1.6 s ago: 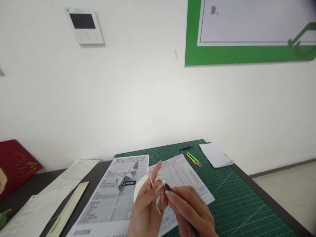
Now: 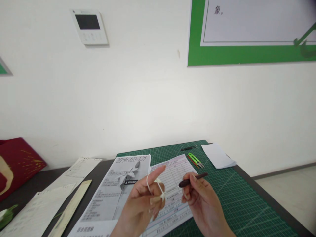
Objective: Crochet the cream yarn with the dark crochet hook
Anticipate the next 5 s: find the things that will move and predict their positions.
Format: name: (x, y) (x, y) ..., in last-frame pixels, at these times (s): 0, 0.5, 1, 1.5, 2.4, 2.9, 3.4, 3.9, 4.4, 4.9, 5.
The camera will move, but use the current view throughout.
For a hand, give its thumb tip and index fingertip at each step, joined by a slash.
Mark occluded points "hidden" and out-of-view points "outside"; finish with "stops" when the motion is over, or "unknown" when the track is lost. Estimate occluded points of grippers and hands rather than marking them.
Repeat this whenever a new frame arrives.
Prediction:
dark crochet hook: (188, 182) (185, 180) (170, 189) (188, 187) (186, 185) (178, 181) (179, 185) (181, 186) (174, 176) (175, 183) (175, 183)
cream yarn crochet piece: (162, 196) (165, 190) (163, 184) (159, 188) (155, 196) (169, 192) (167, 189) (169, 190) (162, 185) (163, 191) (163, 192)
left hand: (158, 197)/(163, 169) (168, 191)/(169, 169) (163, 185)/(162, 164) (157, 190)/(165, 164) (151, 196)/(162, 171) (166, 196)/(167, 167) (170, 195)/(170, 166) (172, 196)/(170, 166) (163, 190)/(166, 163) (156, 190)/(162, 165) (157, 190)/(163, 165)
right hand: (189, 177)/(184, 178) (187, 176)/(182, 175) (176, 206)/(173, 196) (187, 189)/(183, 183) (189, 181)/(184, 181) (181, 179)/(176, 177) (175, 183)/(170, 181) (171, 185)/(166, 184) (165, 179)/(162, 177) (167, 187)/(165, 185) (168, 188)/(165, 186)

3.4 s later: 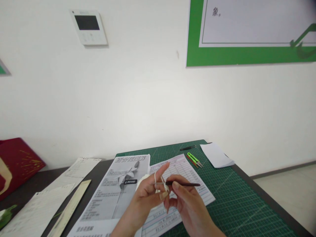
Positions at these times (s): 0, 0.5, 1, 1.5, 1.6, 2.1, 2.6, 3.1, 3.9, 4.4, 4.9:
dark crochet hook: (178, 184) (179, 185) (172, 175) (174, 182) (174, 182) (177, 184) (177, 183) (176, 183) (176, 185) (178, 191) (180, 191)
cream yarn crochet piece: (166, 188) (168, 189) (161, 184) (162, 190) (162, 191) (164, 192) (164, 190) (162, 191) (160, 188) (159, 184) (160, 185)
left hand: (169, 193)/(169, 165) (171, 194)/(169, 165) (162, 189)/(165, 163) (155, 189)/(161, 164) (156, 189)/(162, 164) (161, 196)/(166, 167) (160, 190)/(161, 162) (156, 189)/(160, 160) (158, 186)/(160, 162) (156, 185)/(157, 159) (157, 182)/(158, 157)
right hand: (173, 182)/(169, 180) (170, 184)/(165, 183) (164, 178)/(161, 177) (166, 186)/(164, 184) (167, 187)/(164, 185) (169, 189)/(165, 187) (169, 188)/(166, 185) (167, 185)/(164, 182) (164, 189)/(161, 181) (162, 189)/(158, 170) (163, 191)/(162, 171)

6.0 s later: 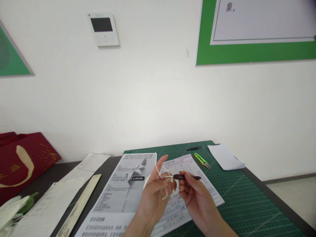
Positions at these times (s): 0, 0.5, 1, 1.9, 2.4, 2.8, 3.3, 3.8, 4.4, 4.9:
dark crochet hook: (182, 177) (182, 177) (186, 177) (185, 183) (186, 180) (190, 183) (195, 184) (199, 186) (210, 209) (205, 202)
cream yarn crochet piece: (172, 180) (170, 182) (169, 180) (167, 180) (167, 190) (168, 196) (168, 198) (168, 197) (167, 191) (166, 189)
left hand: (169, 181)/(166, 157) (167, 183)/(165, 160) (168, 179)/(163, 160) (163, 182)/(165, 157) (162, 190)/(168, 160) (163, 195)/(171, 163) (161, 196)/(170, 164) (162, 195)/(170, 164) (161, 191)/(168, 159) (161, 190)/(170, 159)
right hand: (185, 175)/(181, 173) (186, 177)/(182, 174) (188, 177)/(186, 173) (183, 186)/(181, 179) (191, 178)/(186, 177) (195, 178)/(190, 181) (201, 180)/(195, 183) (204, 183)/(196, 186) (205, 211)/(197, 203) (200, 204)/(196, 198)

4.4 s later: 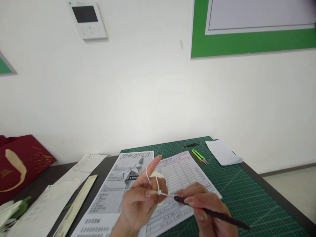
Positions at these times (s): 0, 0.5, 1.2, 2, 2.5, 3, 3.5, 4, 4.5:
dark crochet hook: (203, 210) (198, 202) (170, 201) (195, 202) (196, 189) (184, 178) (184, 177) (187, 197) (185, 188)
cream yarn crochet piece: (159, 192) (158, 190) (162, 185) (160, 186) (159, 188) (164, 184) (165, 182) (163, 182) (161, 183)
left hand: (153, 193)/(162, 158) (154, 191)/(163, 158) (157, 184)/(153, 154) (155, 185)/(154, 154) (152, 185)/(156, 157) (161, 184)/(158, 159) (163, 183)/(159, 159) (162, 177)/(156, 157) (157, 184)/(163, 158)
right hand: (198, 212)/(189, 204) (194, 205)/(188, 199) (177, 221)/(167, 214) (191, 206)/(183, 199) (200, 193)/(192, 188) (188, 174)/(182, 173) (187, 174)/(182, 173) (181, 198)/(177, 186) (186, 190)/(181, 182)

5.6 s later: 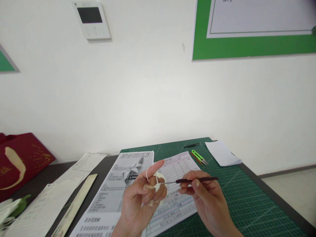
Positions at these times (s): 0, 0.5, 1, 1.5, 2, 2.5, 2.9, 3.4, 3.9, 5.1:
dark crochet hook: (189, 181) (188, 182) (188, 183) (191, 184) (191, 183) (184, 177) (184, 176) (175, 186) (175, 184) (191, 189)
cream yarn crochet piece: (157, 187) (157, 195) (158, 198) (158, 200) (159, 202) (165, 191) (167, 187) (164, 179) (151, 179) (160, 203)
left hand: (152, 188)/(164, 163) (151, 195)/(166, 170) (152, 198)/(167, 174) (154, 197)/(171, 179) (155, 199)/(173, 185) (162, 199)/(171, 173) (166, 189)/(171, 169) (161, 179)/(162, 160) (147, 184)/(149, 167) (152, 207)/(168, 190)
right hand: (195, 181)/(190, 178) (194, 182)/(190, 180) (195, 182)/(190, 182) (197, 184)/(191, 186) (197, 182)/(191, 184) (185, 171)/(181, 175) (187, 171)/(182, 173) (180, 203)/(178, 192) (176, 186)/(174, 179) (199, 186)/(191, 192)

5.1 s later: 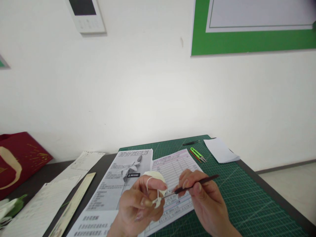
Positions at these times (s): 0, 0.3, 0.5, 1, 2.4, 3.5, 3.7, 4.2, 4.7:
dark crochet hook: (189, 187) (191, 188) (194, 189) (202, 202) (191, 199) (182, 175) (182, 178) (181, 180) (184, 174)
cream yarn crochet piece: (157, 201) (157, 201) (157, 201) (158, 196) (158, 185) (160, 188) (168, 199) (173, 205) (172, 191)
left hand: (149, 205)/(165, 188) (149, 204)/(165, 186) (148, 204)/(165, 186) (152, 198)/(166, 178) (156, 185)/(157, 173) (155, 191)/(155, 201) (161, 202)/(161, 215) (160, 194)/(157, 220) (173, 196)/(181, 175)
right hand: (197, 183)/(188, 189) (199, 187)/(190, 191) (200, 190)/(190, 193) (200, 209)/(188, 205) (189, 201)/(179, 195) (183, 169)/(178, 172) (182, 169)/(179, 175) (181, 168)/(179, 175) (185, 165)/(183, 172)

